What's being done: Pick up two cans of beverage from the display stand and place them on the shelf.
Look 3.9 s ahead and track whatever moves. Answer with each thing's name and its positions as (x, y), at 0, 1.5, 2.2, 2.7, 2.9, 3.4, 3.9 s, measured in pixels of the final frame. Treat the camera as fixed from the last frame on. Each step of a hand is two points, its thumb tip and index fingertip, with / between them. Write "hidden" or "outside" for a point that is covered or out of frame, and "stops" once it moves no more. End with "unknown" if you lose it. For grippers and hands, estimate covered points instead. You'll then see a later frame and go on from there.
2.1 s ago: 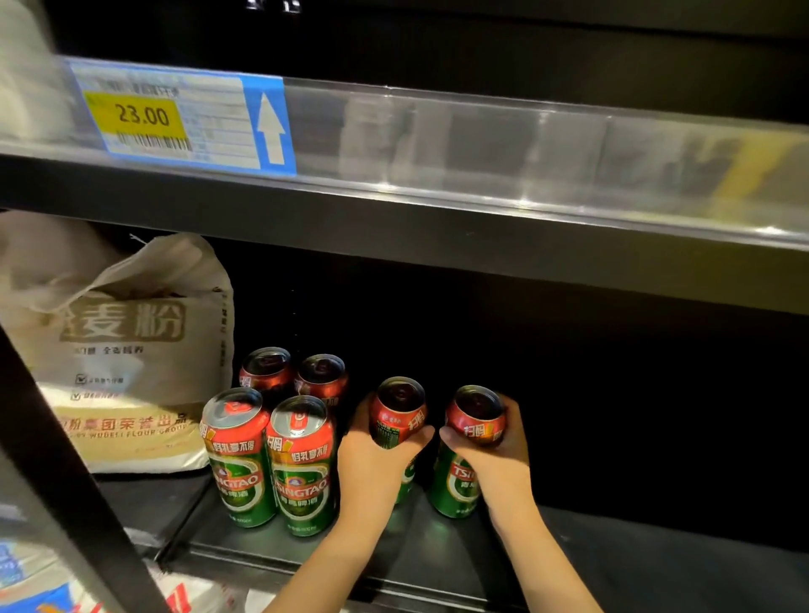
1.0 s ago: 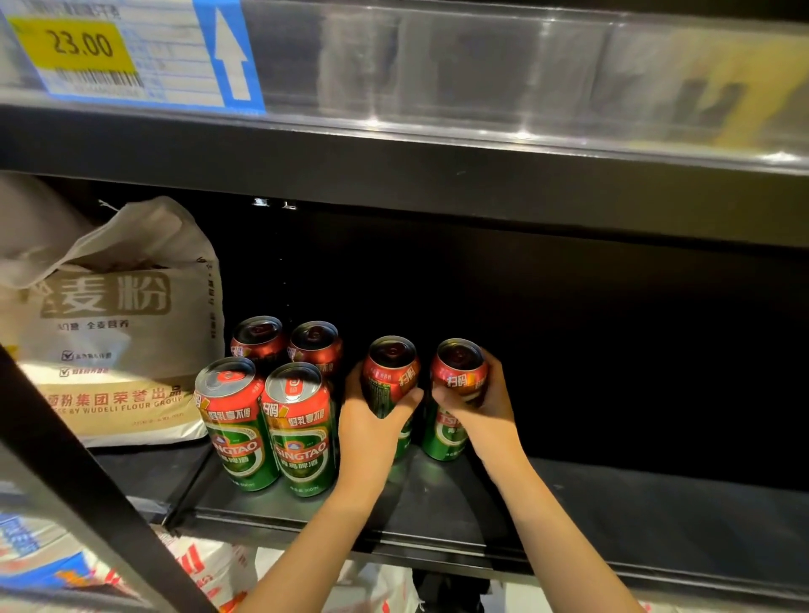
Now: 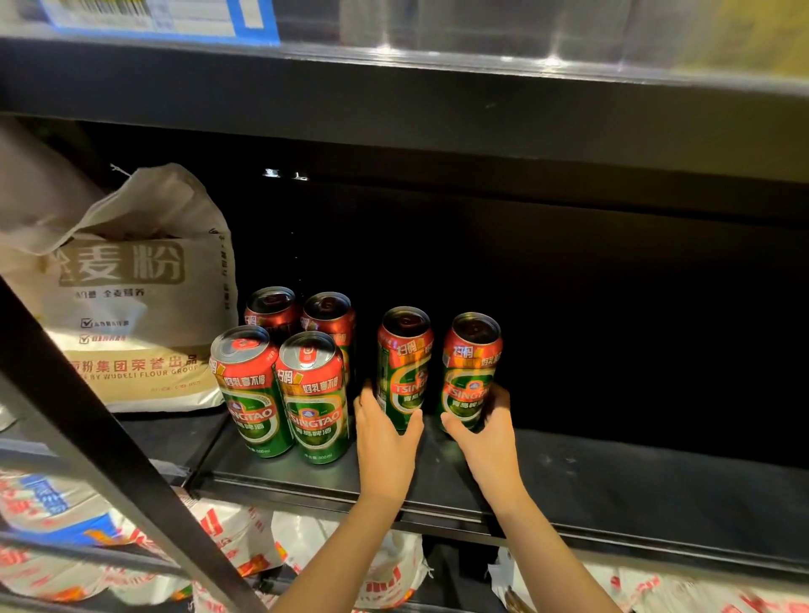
green and red Tsingtao beer can: (404, 367) (403, 367) (402, 365) (393, 364) (392, 363) stops
green and red Tsingtao beer can: (469, 369) (464, 371) (459, 370) (447, 368) (447, 367) (440, 363) (440, 363)
left hand: (418, 408)/(372, 386) (417, 416)/(379, 386) (413, 411)/(374, 388) (401, 410)/(366, 391) (401, 409)/(364, 395) (395, 404)/(358, 391) (406, 425)/(360, 394)
right hand: (439, 416)/(471, 383) (441, 416)/(466, 387) (437, 420)/(453, 400) (428, 421)/(449, 398) (426, 421)/(445, 398) (423, 418)/(445, 407) (422, 419)/(445, 395)

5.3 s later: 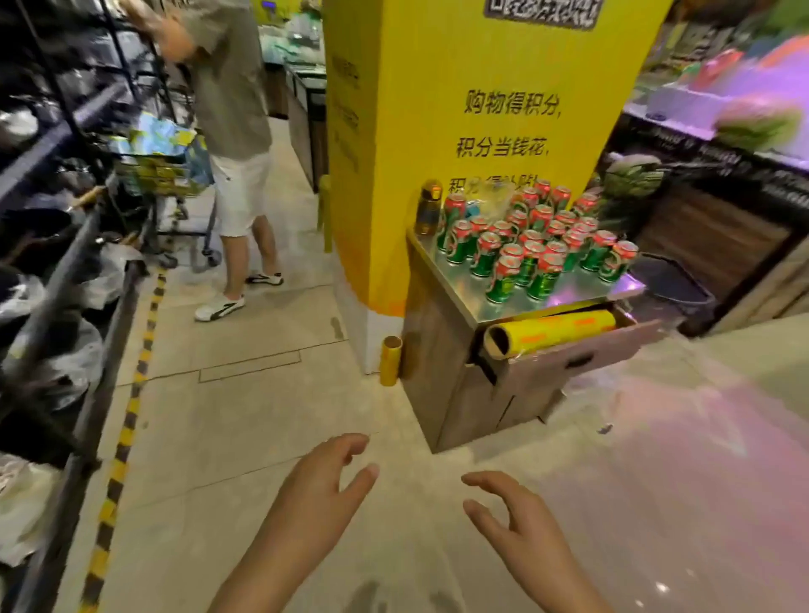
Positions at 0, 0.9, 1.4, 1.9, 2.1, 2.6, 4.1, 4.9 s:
green and red Tsingtao beer can: (451, 221) (451, 221) (451, 221) (446, 217) (445, 219) (443, 208) (501, 463) outside
green and red Tsingtao beer can: (538, 222) (538, 222) (538, 222) (541, 219) (538, 221) (541, 215) (509, 323) (82, 513)
left hand: (377, 458)/(373, 428) (495, 269)/(489, 263) (503, 216)/(495, 211) (475, 209)/(448, 200) (473, 210)/(451, 200) (471, 198)/(452, 190) (536, 399)/(501, 424) outside
right hand: (461, 498)/(457, 478) (566, 278)/(565, 266) (560, 235)/(557, 230) (536, 220)/(541, 201) (534, 223)/(538, 202) (538, 214)/(541, 200) (535, 309)/(481, 296) (64, 526)/outside

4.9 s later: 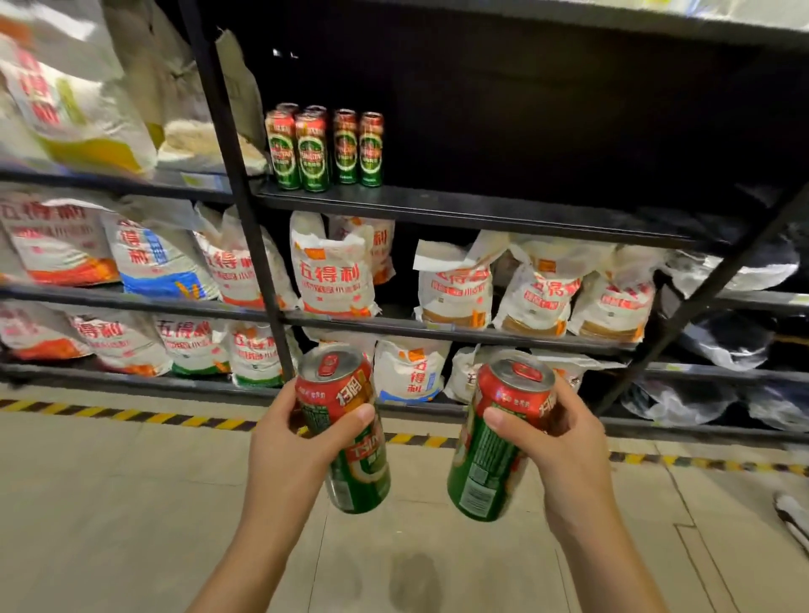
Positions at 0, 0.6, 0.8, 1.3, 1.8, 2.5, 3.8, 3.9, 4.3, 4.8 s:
green and red Tsingtao beer can: (344, 427) (293, 249) (299, 207) (332, 153) (342, 146) (344, 138) (345, 158) stops
green and red Tsingtao beer can: (498, 436) (385, 228) (373, 196) (375, 150) (372, 137) (372, 137) (378, 159) stops
left hand: (369, 408)/(337, 375) (308, 236)/(287, 220) (315, 199)/(297, 183) (349, 145)/(330, 135) (356, 142)/(339, 131) (359, 134)/(342, 129) (352, 184)/(334, 171) (352, 185)/(336, 171) (358, 176)/(336, 171) (353, 181)/(336, 170)
right hand: (484, 428)/(503, 366) (377, 223)/(395, 207) (365, 193)/(385, 180) (363, 154)/(381, 138) (364, 145)/(375, 123) (362, 145)/(375, 130) (366, 184)/(381, 173) stops

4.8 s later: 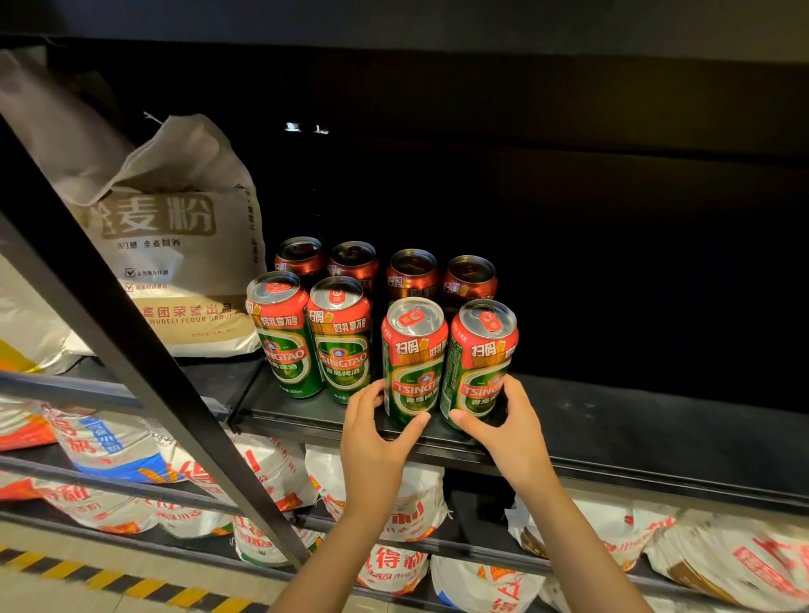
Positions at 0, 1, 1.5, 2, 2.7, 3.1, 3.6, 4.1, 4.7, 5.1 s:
green and red Tsingtao beer can: (413, 360) (413, 361) (410, 359) (405, 354) (405, 346) (399, 351) stops
left hand: (426, 413)/(390, 379) (432, 416)/(385, 378) (423, 414)/(384, 375) (418, 410)/(380, 381) (418, 400)/(380, 372) (399, 412)/(379, 377) (473, 608)/(485, 577) unknown
right hand: (450, 413)/(477, 375) (450, 415)/(477, 375) (454, 418)/(477, 373) (448, 414)/(474, 370) (446, 407)/(474, 363) (458, 413)/(485, 368) outside unknown

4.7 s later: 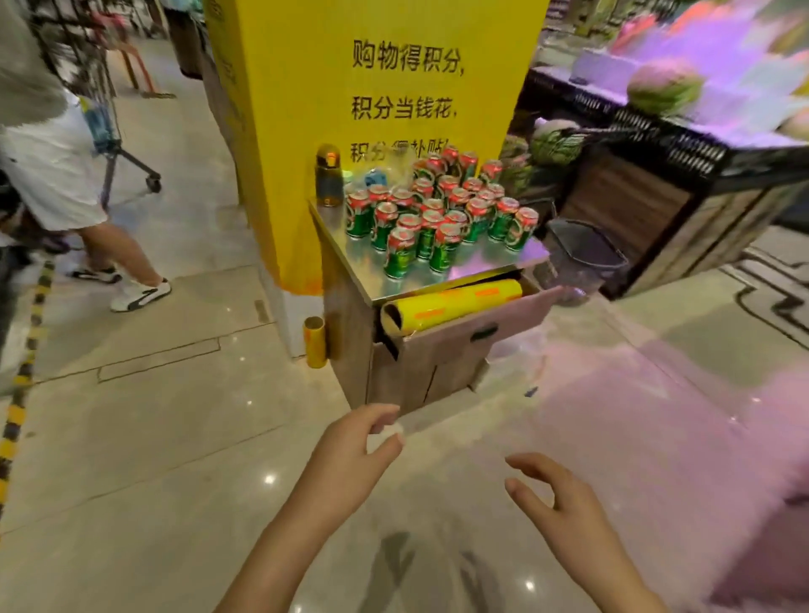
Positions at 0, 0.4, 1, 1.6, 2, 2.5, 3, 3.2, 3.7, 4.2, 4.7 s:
green and red Tsingtao beer can: hidden (428, 174) (428, 174) (428, 174) (428, 172) (422, 180) (432, 140) (451, 115) (489, 155) (506, 258) (510, 462)
green and red Tsingtao beer can: (490, 174) (490, 174) (490, 174) (490, 174) (490, 172) (489, 178) (514, 138) (526, 114) (525, 134) (516, 165) (461, 271)
left hand: (404, 430)/(405, 399) (462, 321)/(463, 305) (517, 221)/(516, 212) (472, 167)/(466, 161) (450, 161)/(427, 149) (445, 167)/(427, 155) (461, 122)/(435, 106) (485, 91)/(456, 80) (525, 111)/(495, 110) (531, 197)/(503, 216) (529, 380)/(525, 452)
right hand: (501, 483)/(499, 466) (536, 344)/(533, 330) (562, 242)/(559, 233) (509, 175)/(508, 168) (482, 173)/(490, 164) (481, 180)/(489, 169) (507, 141)/(514, 125) (522, 112)/(525, 100) (536, 123)/(510, 117) (527, 162)/(495, 149) (484, 267)/(410, 256)

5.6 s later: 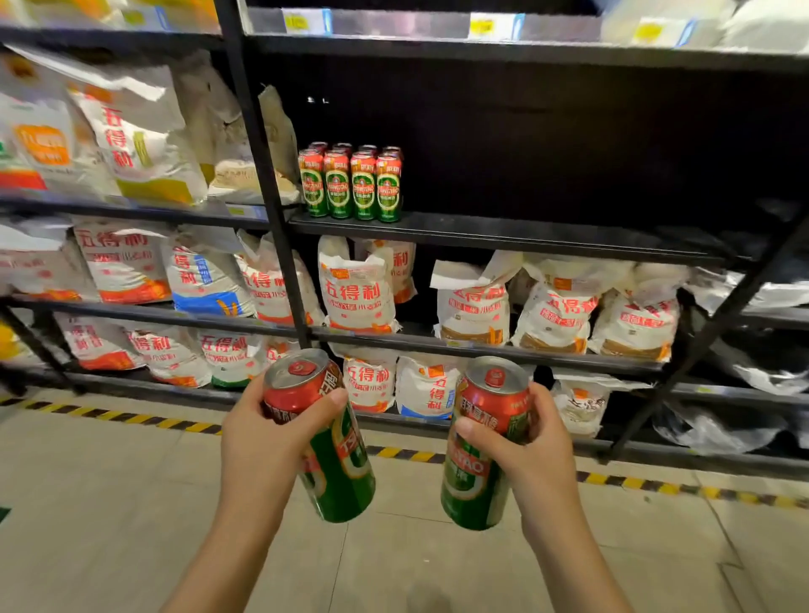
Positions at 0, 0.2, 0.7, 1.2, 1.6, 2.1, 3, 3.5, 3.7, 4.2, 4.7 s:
green and red Tsingtao beer can: (322, 435) (335, 340) (376, 202) (420, 157) (429, 152) (429, 156) (432, 161) (432, 167) (432, 172) (431, 177) (425, 176)
green and red Tsingtao beer can: (484, 442) (462, 356) (445, 224) (463, 175) (460, 166) (455, 167) (454, 176) (456, 177) (456, 180) (457, 188) (449, 184)
left hand: (340, 396)/(306, 364) (345, 329)/(319, 309) (387, 214)/(374, 201) (433, 168)/(420, 154) (444, 162)/(428, 153) (442, 167)/(427, 155) (436, 176)/(424, 163) (444, 191)/(424, 177) (438, 196)/(419, 183) (440, 206)/(417, 196) (429, 204)/(408, 196)
right hand: (455, 427)/(496, 384) (441, 353)/(470, 324) (437, 224)/(457, 214) (451, 179)/(469, 167) (453, 168)/(463, 162) (448, 171)/(458, 160) (453, 184)/(461, 172) (451, 186)/(460, 178) (452, 191)/(458, 187) (448, 214)/(460, 199) (442, 210)/(451, 196)

